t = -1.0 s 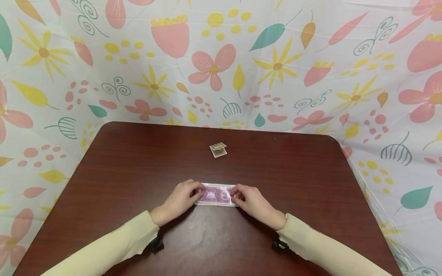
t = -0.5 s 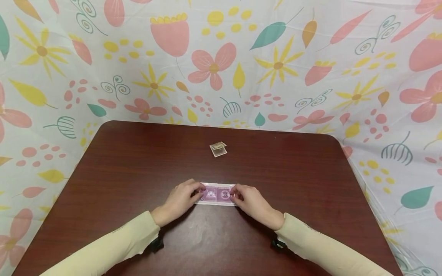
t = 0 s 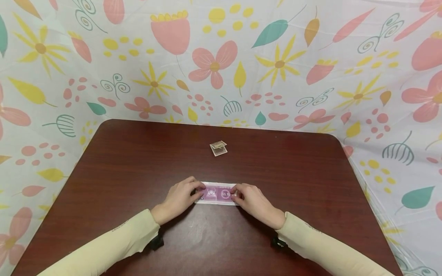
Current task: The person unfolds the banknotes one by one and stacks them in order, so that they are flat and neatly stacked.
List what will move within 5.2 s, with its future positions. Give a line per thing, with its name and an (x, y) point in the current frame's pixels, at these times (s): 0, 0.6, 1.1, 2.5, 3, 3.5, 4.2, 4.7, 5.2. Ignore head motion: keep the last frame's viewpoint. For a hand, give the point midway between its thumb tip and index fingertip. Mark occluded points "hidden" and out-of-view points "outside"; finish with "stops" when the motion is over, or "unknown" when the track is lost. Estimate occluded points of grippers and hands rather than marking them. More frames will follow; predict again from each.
small tan banknote: (219, 148) (219, 148) (219, 148) (219, 148) (219, 148) (219, 149) (218, 157) (219, 160) (216, 177)
left hand: (212, 191) (212, 191) (211, 192) (211, 167) (213, 155) (223, 147) (225, 146) (221, 154) (219, 170)

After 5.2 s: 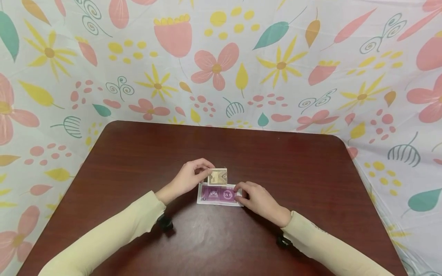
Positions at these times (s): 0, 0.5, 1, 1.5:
small tan banknote: (218, 177) (220, 188) stops
left hand: (220, 171) (224, 180) (217, 179) (215, 184)
right hand: (242, 195) (242, 185) stops

